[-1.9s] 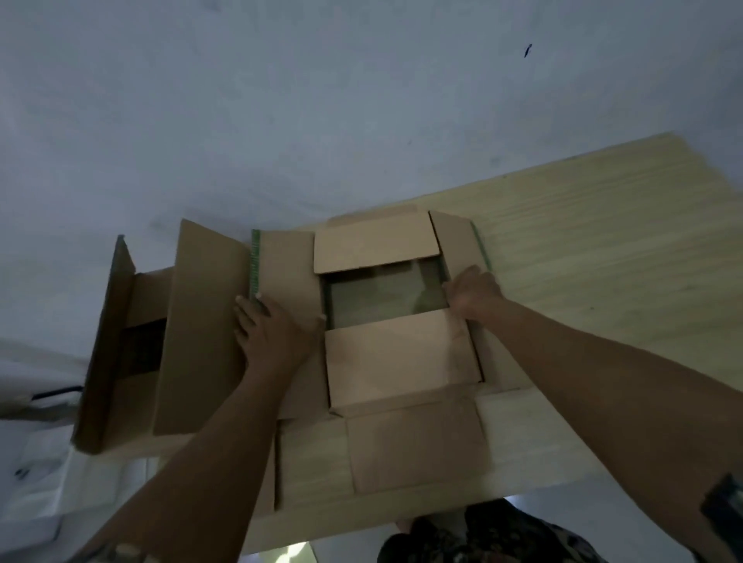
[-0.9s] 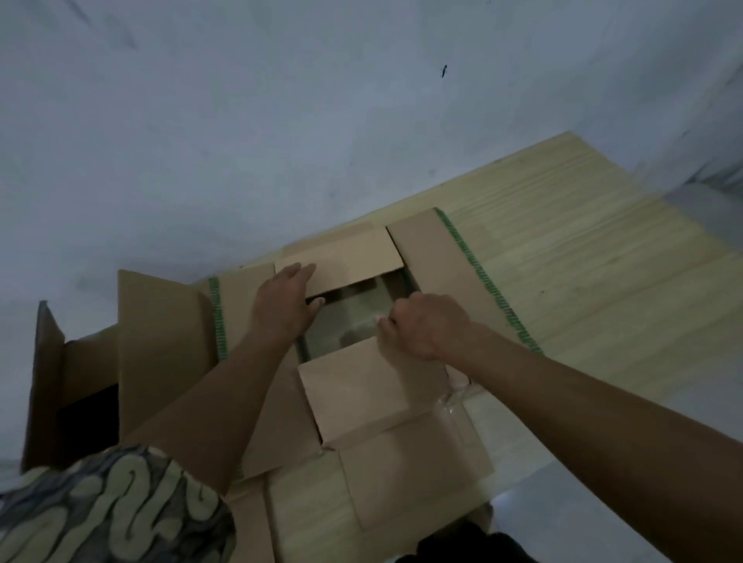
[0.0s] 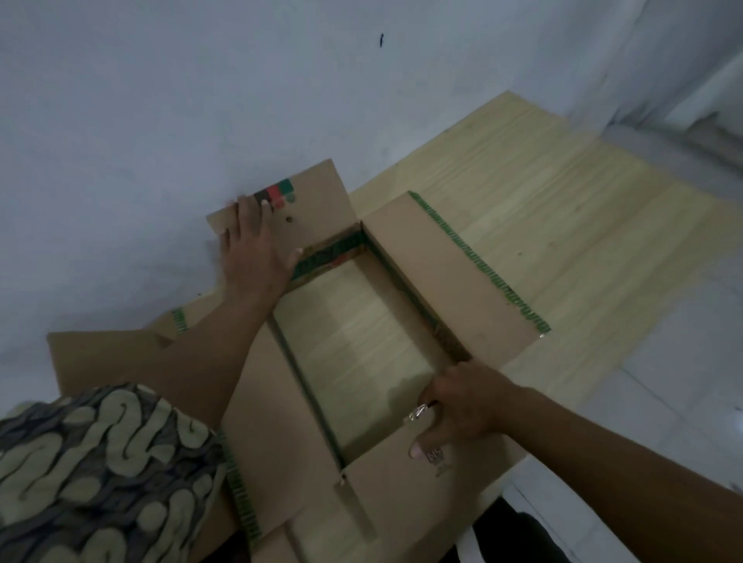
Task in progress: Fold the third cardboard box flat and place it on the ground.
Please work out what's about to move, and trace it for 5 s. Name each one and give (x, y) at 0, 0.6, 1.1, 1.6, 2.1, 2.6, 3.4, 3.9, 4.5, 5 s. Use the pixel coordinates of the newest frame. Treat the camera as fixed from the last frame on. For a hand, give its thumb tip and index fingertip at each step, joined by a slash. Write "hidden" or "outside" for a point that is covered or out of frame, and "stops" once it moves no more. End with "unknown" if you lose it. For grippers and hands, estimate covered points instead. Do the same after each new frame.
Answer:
cardboard box with green tape: (358, 354) (355, 346) (360, 348) (373, 341) (388, 345) (427, 332) (469, 282) (472, 314) (492, 301) (486, 298)
left hand: (298, 252)/(263, 206) (309, 249)/(297, 257) (293, 282)/(269, 271) (238, 345)/(194, 368) (304, 307)/(311, 303) (432, 330)/(429, 311) (349, 246)/(381, 271) (379, 302)/(361, 306) (430, 320)/(383, 309) (418, 278)/(390, 291)
right hand: (412, 454)/(423, 410) (394, 426)/(444, 397) (412, 313)/(423, 311) (467, 255)/(479, 262) (445, 214)/(436, 232) (405, 266)/(406, 258) (550, 158)/(529, 160) (514, 219)/(506, 214) (526, 244)/(521, 202) (494, 226)/(492, 226)

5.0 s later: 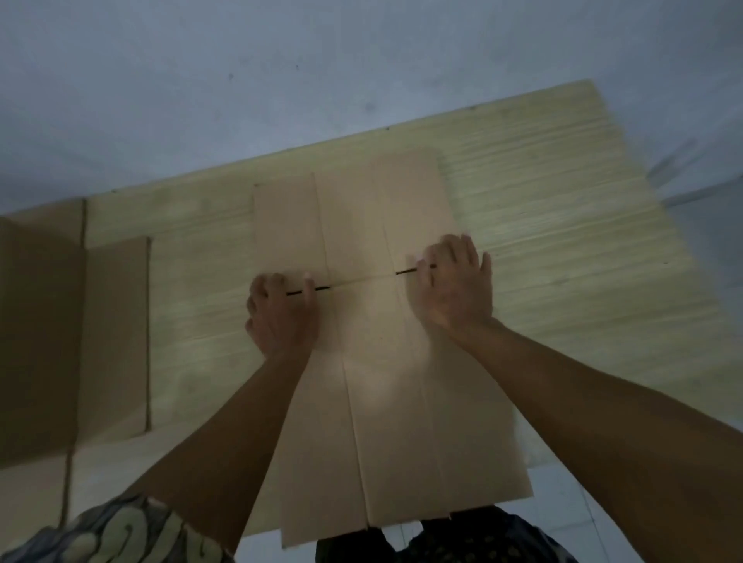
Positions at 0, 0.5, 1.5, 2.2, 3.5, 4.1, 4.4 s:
cardboard box with green tape: (374, 337) (375, 335) (712, 414) outside (667, 276) (600, 285) (598, 287)
left hand: (309, 281)/(281, 278) (311, 266)/(256, 291) (611, 225)/(548, 232) outside (607, 252)/(596, 262) (553, 266)/(541, 275) (553, 269)/(536, 267)
right hand: (421, 261)/(435, 257) (425, 245)/(473, 247) outside outside (683, 234)/(680, 237) (617, 252)/(622, 251) (609, 258)/(617, 246)

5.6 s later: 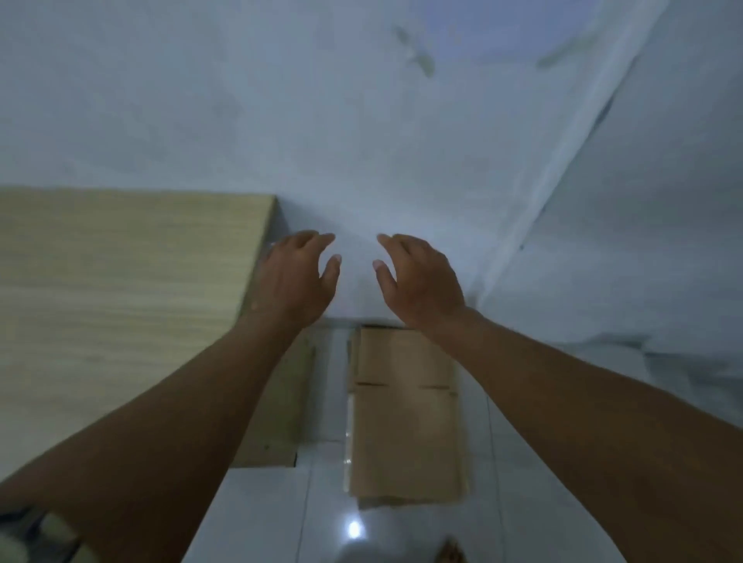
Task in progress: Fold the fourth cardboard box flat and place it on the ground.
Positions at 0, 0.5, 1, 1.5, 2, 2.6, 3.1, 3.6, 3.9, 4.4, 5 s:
left hand: (336, 254)/(328, 234) outside outside outside outside outside outside outside outside outside outside
right hand: (382, 263)/(387, 239) outside outside outside outside outside outside outside outside outside outside

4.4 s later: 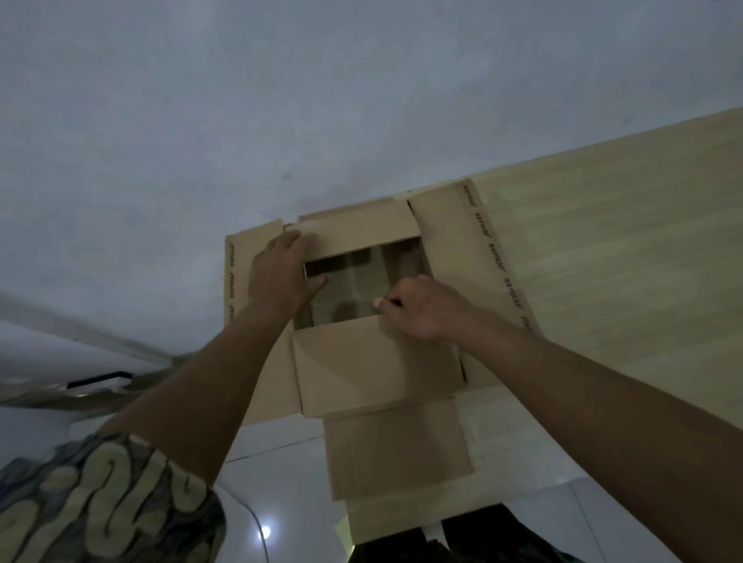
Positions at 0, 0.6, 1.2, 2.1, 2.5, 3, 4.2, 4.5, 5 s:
cardboard box with clear tape: (371, 319) (369, 324) (374, 320) (376, 319) (376, 328) (379, 336) (471, 299) (479, 326) (502, 354)
left hand: (326, 277)/(309, 239) (315, 202)/(318, 194) (344, 230)/(337, 197) (300, 262)/(271, 245) (258, 288)/(235, 305) (321, 258)/(328, 279) (367, 234)/(372, 274) (365, 229)/(392, 267) (405, 232)/(384, 245)
right hand: (374, 298)/(391, 320) (345, 420)/(379, 403) (354, 427)/(404, 409) (457, 276)/(471, 272) (491, 267)/(510, 272) (482, 224)/(478, 240) (606, 201)/(577, 188) (627, 236)/(592, 234) (631, 276)/(624, 250)

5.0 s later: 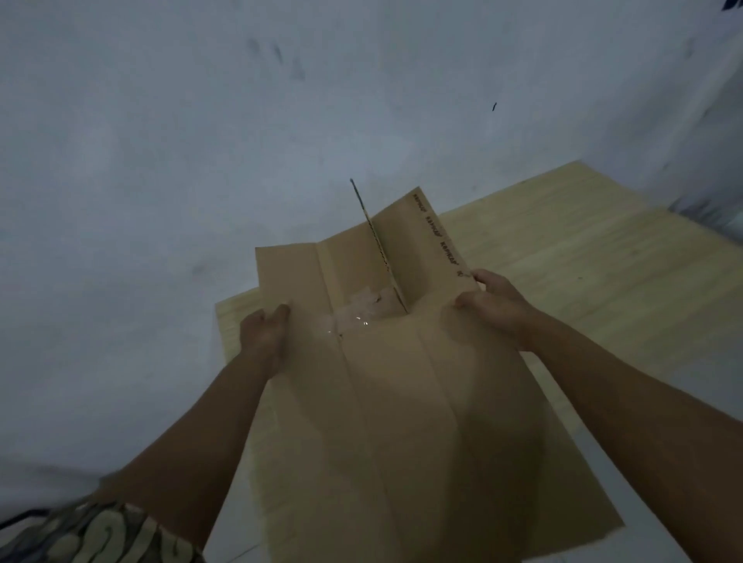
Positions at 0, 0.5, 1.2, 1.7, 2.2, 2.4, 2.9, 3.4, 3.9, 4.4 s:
cardboard box with clear tape: (401, 389) (463, 353) (462, 333) (422, 319) (371, 372) (371, 369) (389, 379) (505, 332) (735, 286) outside
left hand: (290, 298)/(280, 313) (364, 299)/(352, 317) (382, 280)/(356, 309) (347, 259)/(324, 284) (305, 333)/(270, 353) (307, 337)/(272, 359) (316, 336)/(295, 349) (426, 262)/(409, 274) (654, 201)/(624, 209) outside
right hand: (457, 303)/(451, 284) (493, 278)/(489, 261) (473, 263)/(490, 265) (443, 231)/(460, 236) (401, 298)/(416, 299) (394, 305)/(419, 298) (409, 303)/(431, 306) (552, 250)/(575, 259) outside outside

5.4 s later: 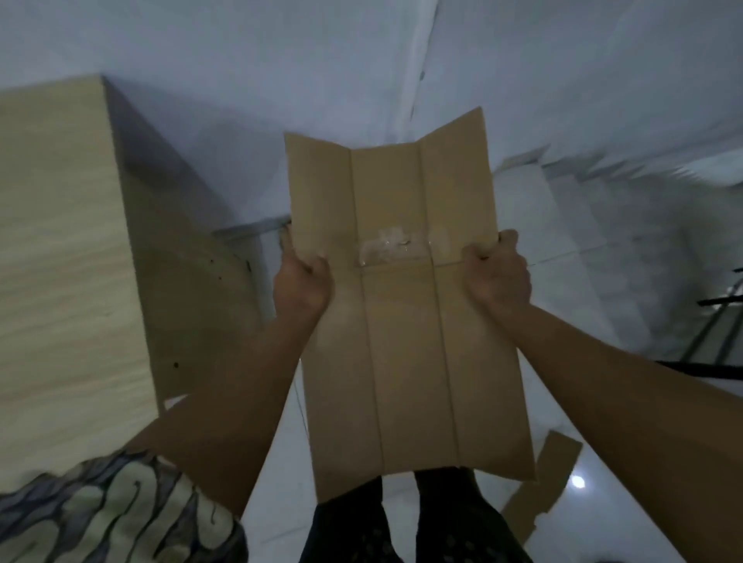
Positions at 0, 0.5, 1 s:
cardboard box with clear tape: (404, 313) (377, 294) (357, 284)
left hand: (320, 248)/(306, 253) (322, 268)/(316, 280) (310, 263)/(308, 271)
right hand: (476, 245)/(495, 242) (406, 247)/(416, 243) (378, 245)/(387, 243)

